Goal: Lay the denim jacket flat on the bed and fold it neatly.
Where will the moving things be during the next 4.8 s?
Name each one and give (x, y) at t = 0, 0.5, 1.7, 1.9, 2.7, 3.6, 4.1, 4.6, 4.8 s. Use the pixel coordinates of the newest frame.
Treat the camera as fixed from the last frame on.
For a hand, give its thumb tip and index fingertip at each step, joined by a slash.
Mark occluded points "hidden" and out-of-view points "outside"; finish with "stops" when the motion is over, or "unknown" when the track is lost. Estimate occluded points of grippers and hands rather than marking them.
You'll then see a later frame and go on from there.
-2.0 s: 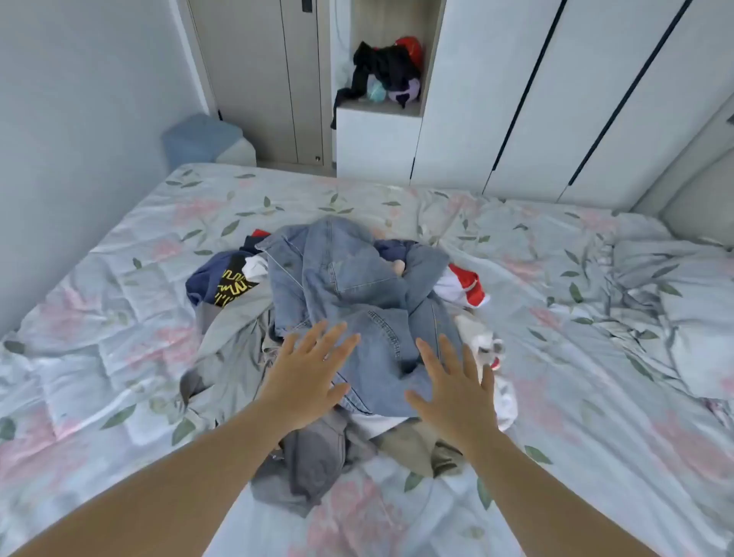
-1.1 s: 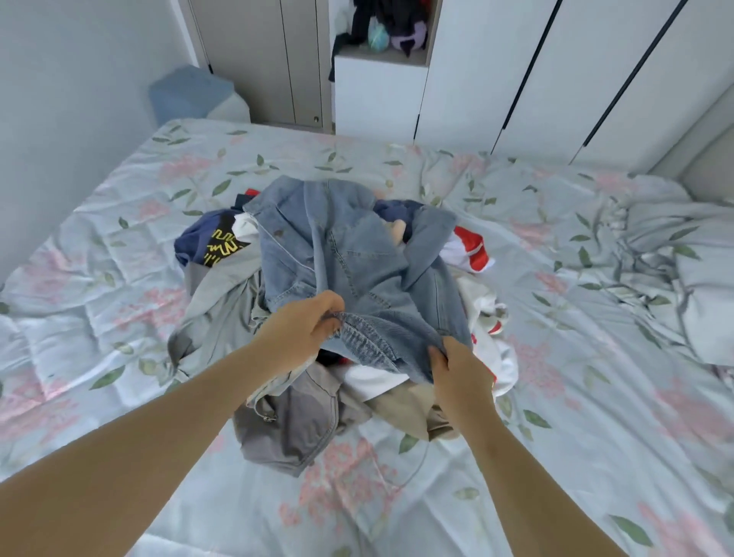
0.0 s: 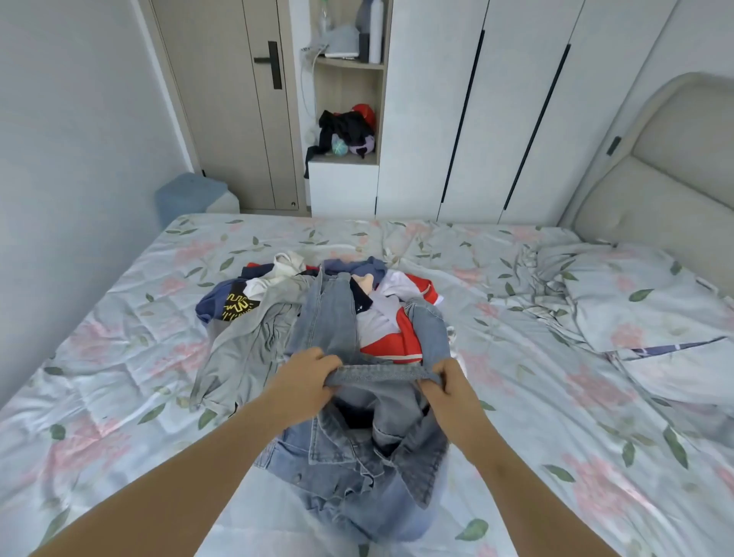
blue denim jacket: (361, 431) (353, 439) outside outside (609, 495) (509, 458) (488, 453) (511, 453) (546, 436)
left hand: (339, 381)/(344, 368) (313, 444)/(318, 409) (678, 451)/(627, 413) outside (536, 311)/(517, 317) (543, 466)/(524, 439) (534, 441)/(522, 441) (543, 420)/(526, 428) (555, 411)/(539, 417)
right hand: (418, 378)/(428, 383) (399, 433)/(423, 421) outside outside (671, 337)/(680, 348) (616, 460)/(615, 458) (567, 479)/(552, 473) (620, 457)/(613, 459) (699, 388)/(690, 393)

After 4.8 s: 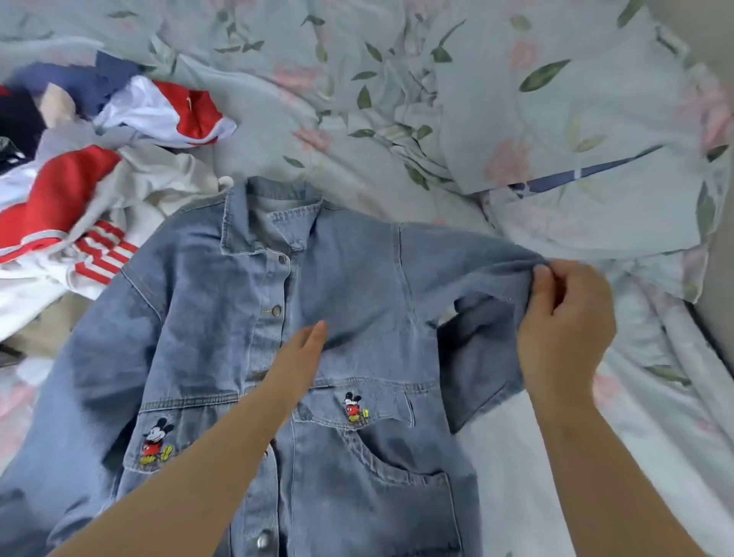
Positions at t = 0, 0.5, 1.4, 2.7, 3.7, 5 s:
blue denim jacket: (270, 373) (277, 363) (287, 382) (287, 382) (211, 429) (287, 414)
left hand: (321, 317)/(318, 321) (373, 310)/(350, 289) (383, 369)/(369, 319) (79, 534)/(87, 491) outside outside
right hand: (545, 267)/(531, 276) (474, 345)/(506, 335) (455, 382)/(480, 363) (218, 497)/(237, 435) (114, 523)/(145, 459) outside

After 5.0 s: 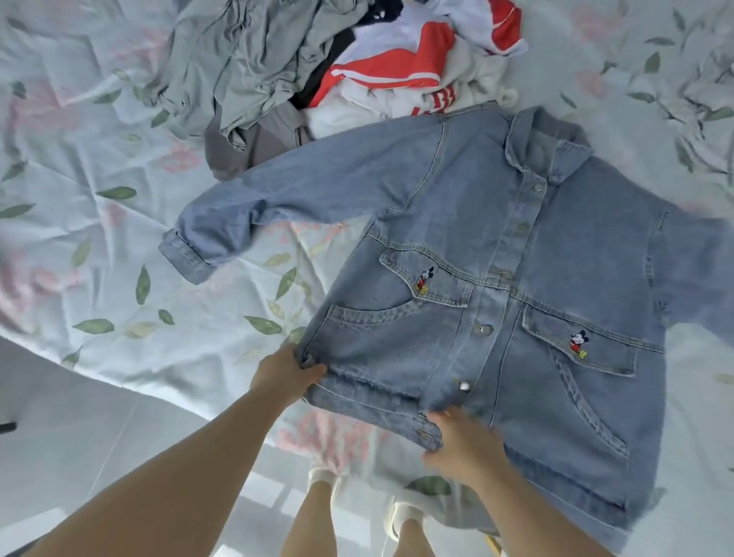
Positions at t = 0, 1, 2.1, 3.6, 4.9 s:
blue denim jacket: (499, 299) (476, 265) (489, 308) (483, 278) (484, 271)
left hand: (319, 366)/(305, 362) (205, 224)/(216, 226) (636, 307)/(629, 273) (494, 219)/(504, 191) (627, 293)/(629, 278)
right hand: (422, 441)/(426, 402) (357, 314)/(379, 281) (697, 323)/(699, 321) (624, 271)/(648, 258) outside

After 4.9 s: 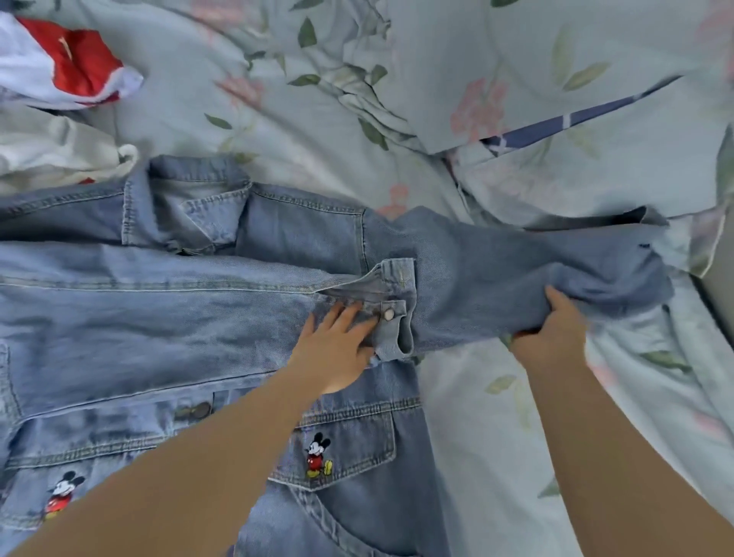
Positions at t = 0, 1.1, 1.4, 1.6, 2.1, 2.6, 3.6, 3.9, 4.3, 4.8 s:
blue denim jacket: (229, 373) (240, 390) (219, 394) (219, 398) (223, 398) (226, 405) (226, 405) (218, 405) (205, 429) (207, 487)
left hand: (368, 339)/(372, 310) (249, 317)/(223, 315) (75, 347)/(76, 341) (105, 345)/(115, 355) (75, 330)/(79, 337) (89, 397)/outside outside outside outside outside
right hand: (538, 281)/(541, 279) (305, 408)/(291, 370) (305, 403)/(293, 356) (365, 361)/(368, 320) (418, 352)/(407, 338) (331, 423)/(323, 371) outside outside outside outside

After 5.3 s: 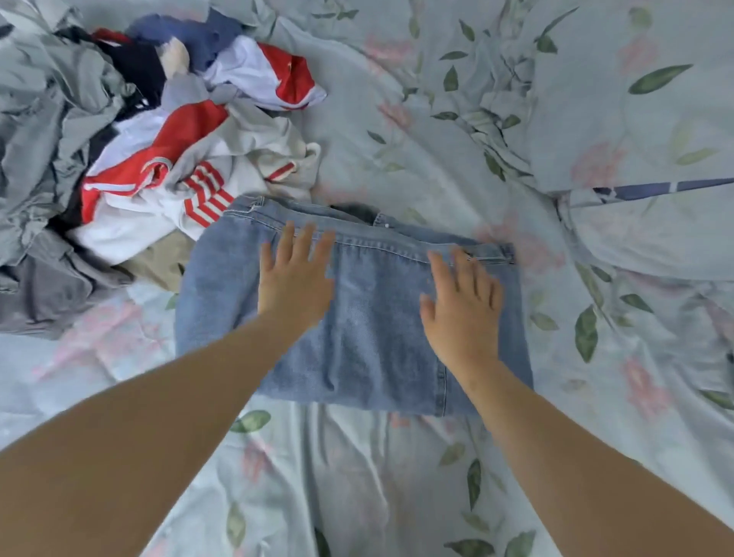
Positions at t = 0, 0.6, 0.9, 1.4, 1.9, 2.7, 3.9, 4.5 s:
blue denim jacket: (361, 310) (356, 306) (376, 364) (385, 413) (381, 413) (373, 407) (402, 416) (399, 405)
left hand: (328, 274)/(327, 222) (309, 367)/(333, 336) (345, 444)/(361, 421) (389, 346)/(382, 307) (393, 319)/(371, 312) (362, 322)/(354, 304) (295, 459)/(294, 447) (315, 378)/(298, 366)
right hand: (423, 290)/(434, 247) (407, 375)/(392, 345) (449, 422)/(428, 401) (445, 418)/(445, 396) (442, 409)/(442, 391) (429, 434)/(432, 459) (488, 478)/(489, 480) (504, 424)/(512, 421)

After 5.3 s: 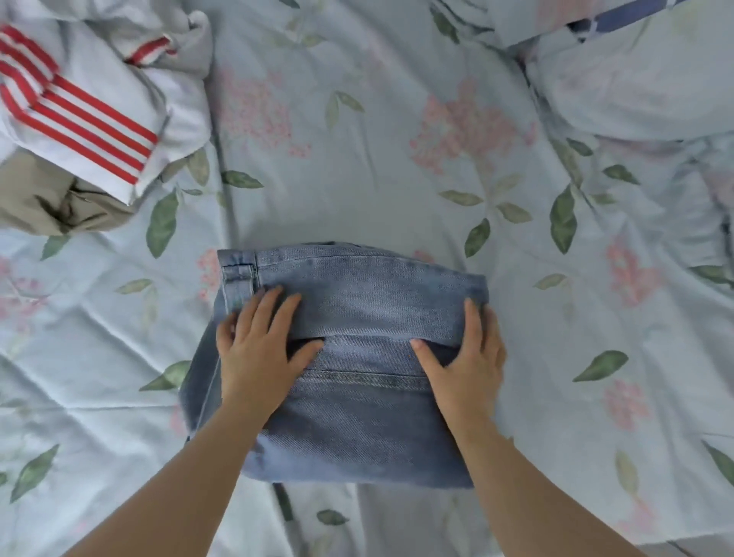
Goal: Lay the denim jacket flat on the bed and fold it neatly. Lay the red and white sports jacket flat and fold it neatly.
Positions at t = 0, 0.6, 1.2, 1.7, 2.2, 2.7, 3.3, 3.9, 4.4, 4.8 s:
blue denim jacket: (356, 368) (356, 365) (555, 248) (579, 247) stops
white garment with red stripes: (80, 103) (80, 103) (80, 103) (80, 103) (80, 103) (80, 103) outside outside hidden hidden
left hand: (325, 334)/(296, 295) (296, 338)/(266, 344) (494, 257)/(438, 203) (227, 265)/(218, 214) outside outside outside unknown
right hand: (414, 337)/(469, 298) (436, 346)/(454, 353) (646, 261)/(711, 217) (338, 268)/(358, 213) (115, 239)/(144, 205) (133, 241)/(149, 221) outside outside unknown

